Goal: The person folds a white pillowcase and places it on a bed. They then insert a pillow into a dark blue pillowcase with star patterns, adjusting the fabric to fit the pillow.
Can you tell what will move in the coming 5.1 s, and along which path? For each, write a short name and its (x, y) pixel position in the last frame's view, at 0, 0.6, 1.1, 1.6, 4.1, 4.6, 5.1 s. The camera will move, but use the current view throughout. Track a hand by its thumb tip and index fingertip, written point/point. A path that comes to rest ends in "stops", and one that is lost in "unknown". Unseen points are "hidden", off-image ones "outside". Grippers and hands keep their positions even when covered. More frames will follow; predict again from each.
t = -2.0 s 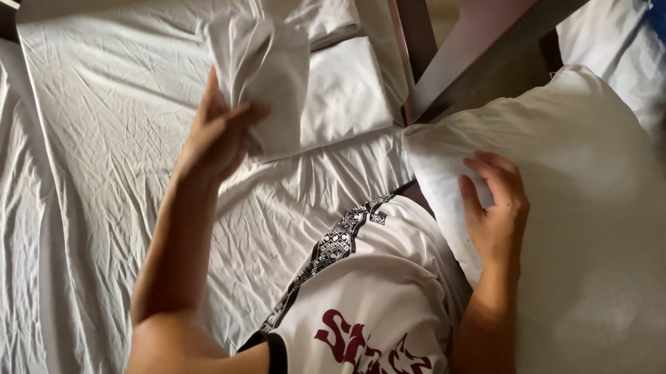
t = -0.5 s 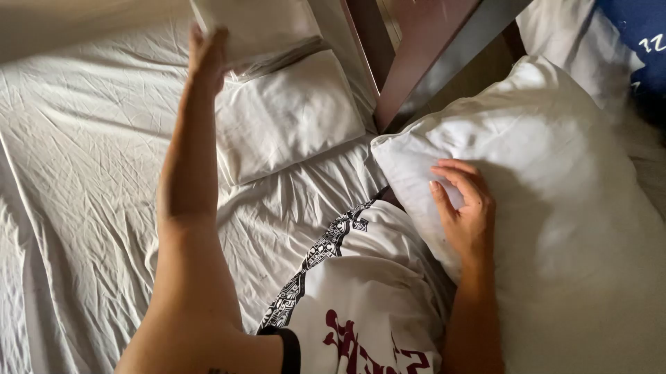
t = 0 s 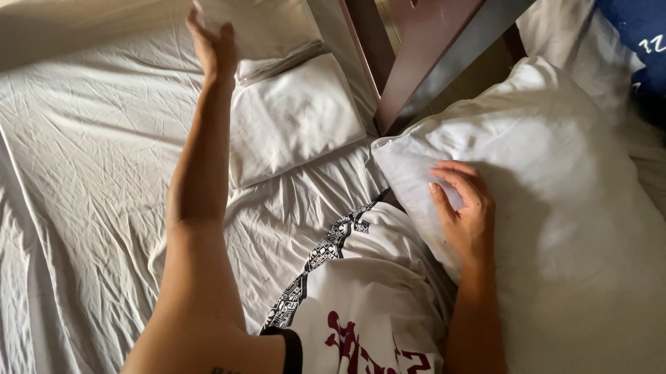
folded white pillowcase: (260, 28) (269, 19) (288, 15) (562, 104) stops
white outer pillowcase: (531, 208) (531, 208) (531, 208) (531, 208) outside outside outside
navy star-patterned pillow: (637, 44) (637, 44) (637, 44) (637, 44) (594, 300) (605, 298) (605, 298)
left hand: (230, 24)/(200, 12) (221, 19)/outside (267, 55)/(247, 27) (382, 177)/(387, 174) (437, 201)/(466, 149) outside outside
right hand: (433, 182)/(435, 170) (430, 183)/(432, 170) (432, 188)/(434, 176) (663, 243)/outside outside outside outside

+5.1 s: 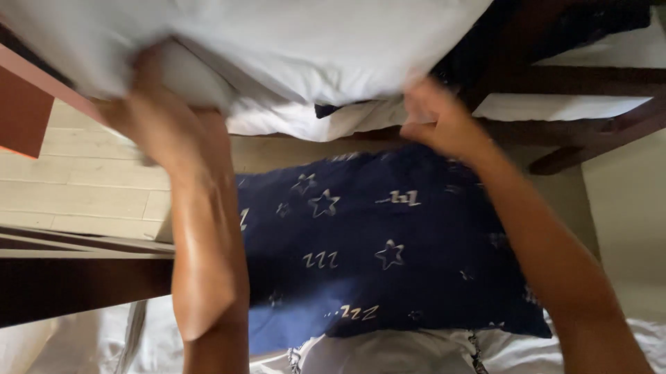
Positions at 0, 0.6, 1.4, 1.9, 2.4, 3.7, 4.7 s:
white outer pillowcase: (281, 42) (339, 61) (328, 82) (329, 84) (335, 85) (382, 93) (377, 69)
navy star-patterned inner pillow: hidden (350, 137) (311, 131) (316, 132) (325, 133) (383, 148) (373, 123)
left hand: (158, 52)/(76, 41) (302, 102)/(303, 76) (356, 140)/(334, 110) (353, 146)/(350, 128) (374, 151)/(379, 130) (292, 122)/(302, 119) (295, 130)/(297, 115)
right hand: (408, 104)/(412, 88) (425, 77)/(395, 68) (366, 141)/(380, 129) (387, 125)/(385, 122) (417, 107)/(403, 108) (476, 87)/(482, 87) (352, 133)/(353, 111)

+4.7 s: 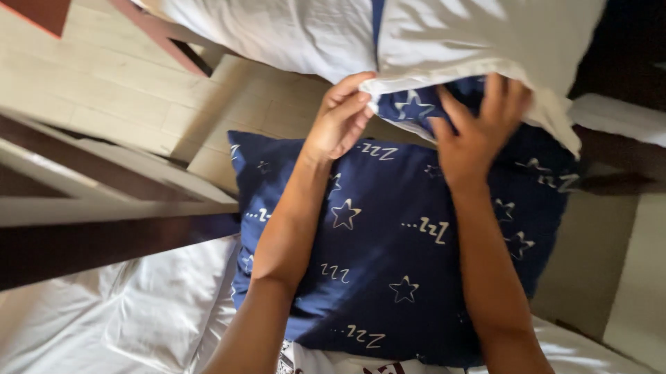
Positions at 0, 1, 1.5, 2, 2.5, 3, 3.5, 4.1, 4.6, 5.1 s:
white outer pillowcase: (479, 47) (472, 62) (473, 68) (481, 68) (452, 45) (448, 55) (457, 47) (449, 50) (461, 45) (472, 43)
navy star-patterned inner pillow: (458, 112) (454, 129) (440, 130) (462, 139) (410, 112) (414, 128) (402, 106) (418, 120) (435, 112) (447, 122)
left hand: (365, 95)/(373, 79) (361, 97)/(356, 106) (347, 49)/(360, 53) (408, 102)/(410, 79) (349, 14)/(349, 26) (349, 59)/(337, 50) (448, 133)/(456, 114) (466, 166)/(473, 150) (374, 71)/(368, 53) (370, 57)/(374, 70)
right hand: (428, 117)/(439, 91) (428, 130)/(428, 112) (408, 135)/(407, 120) (403, 145)/(402, 131) (501, 142)/(531, 127) (467, 141)/(471, 140) (517, 115)/(502, 110) (535, 85)/(525, 97) (562, 78)/(540, 96) (533, 93)/(548, 85)

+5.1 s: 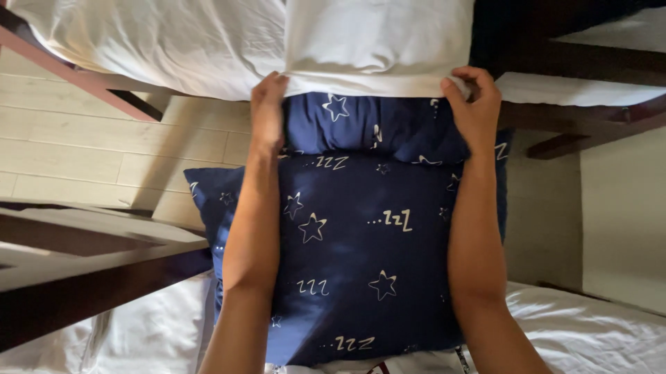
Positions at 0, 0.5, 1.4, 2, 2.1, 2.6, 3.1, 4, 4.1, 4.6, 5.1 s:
white outer pillowcase: (377, 47) (368, 54) (289, 50) (302, 44) (312, 46) (309, 35) (285, 28) (303, 47) (304, 43) (263, 38) (198, 57)
navy star-patterned inner pillow: (375, 123) (361, 131) (379, 105) (400, 99) (416, 95) (412, 71) (390, 59) (413, 79) (409, 81) (337, 113) (306, 164)
left hand: (287, 77)/(294, 88) (260, 91)/(272, 79) (399, 56)/(380, 28) (358, 18)/(350, 14) (365, 82)/(352, 84) (316, 115)/(312, 108) (273, 73)/(274, 74) (340, 107)/(318, 87) (335, 99)/(314, 84) outside/(249, 13) (160, 52)/(161, 73)
right hand: (444, 80)/(455, 71) (440, 87)/(455, 78) (425, 104)/(424, 68) (449, 89)/(453, 72) (468, 81)/(470, 63) (407, 95)/(414, 71) (371, 120)/(367, 126) (416, 73)/(447, 46) (404, 86)/(422, 55) (364, 142)/(367, 106) (326, 198)/(310, 168)

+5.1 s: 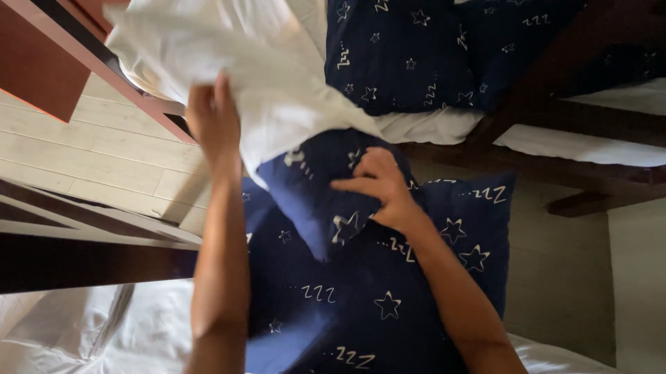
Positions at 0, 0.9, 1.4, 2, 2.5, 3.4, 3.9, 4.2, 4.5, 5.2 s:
white outer pillowcase: (255, 83) (341, 75) (345, 79) (338, 86) (324, 84) (337, 48) (327, 81) (323, 77) (329, 94) (322, 100)
navy star-patterned inner pillow: (333, 182) (400, 152) (395, 171) (408, 145) (395, 156) (434, 134) (425, 154) (414, 142) (431, 133) (397, 173)
left hand: (226, 77)/(223, 94) (270, 136)/(273, 132) (389, 122)/(383, 107) (302, 102)/(304, 99) (297, 142)/(275, 129) (349, 127)/(330, 98) (334, 130)/(326, 123) (305, 94)/(294, 89) (306, 131)/(298, 136) (343, 143)/(320, 135)
right hand: (348, 213)/(337, 184) (363, 196)/(352, 194) (356, 203)/(347, 204) (387, 183)/(390, 171) (503, 114)/(527, 107) (422, 146)/(433, 137) (412, 171)/(414, 169) (389, 184)/(394, 169) (440, 151)/(439, 159) (425, 125)/(436, 109)

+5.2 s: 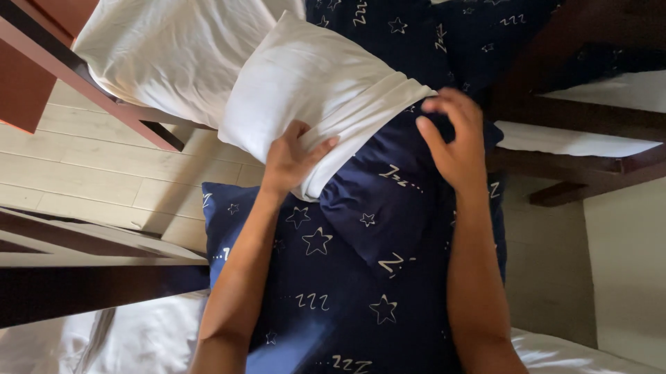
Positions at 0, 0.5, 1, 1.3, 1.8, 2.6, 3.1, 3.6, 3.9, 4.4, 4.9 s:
white outer pillowcase: (312, 99) (311, 95) (313, 93) (323, 98) (308, 97) (277, 76) (299, 76) (303, 110) (293, 120) (296, 141) (294, 143)
navy star-patterned inner pillow: (390, 171) (391, 171) (382, 170) (382, 176) (383, 174) (367, 152) (452, 77) (441, 136) (426, 153) (412, 171) (420, 191)
left hand: (335, 143)/(311, 135) (309, 141)/(289, 142) (361, 108)/(339, 104) (401, 64)/(397, 54) (275, 120)/(281, 124) (341, 218)/(298, 162) (320, 149)/(303, 125) (338, 163)/(321, 145) (264, 139)/(270, 155) (319, 151)/(309, 153) (243, 163)/(249, 163)
right hand: (419, 123)/(429, 106) (435, 119)/(464, 109) (417, 124)/(437, 117) (428, 126)/(433, 124) (444, 120)/(444, 122) (373, 87)/(396, 64) (414, 115)/(397, 112) (401, 167)/(393, 166) (415, 184)/(401, 185) (378, 224)/(398, 187) (388, 229)/(416, 228)

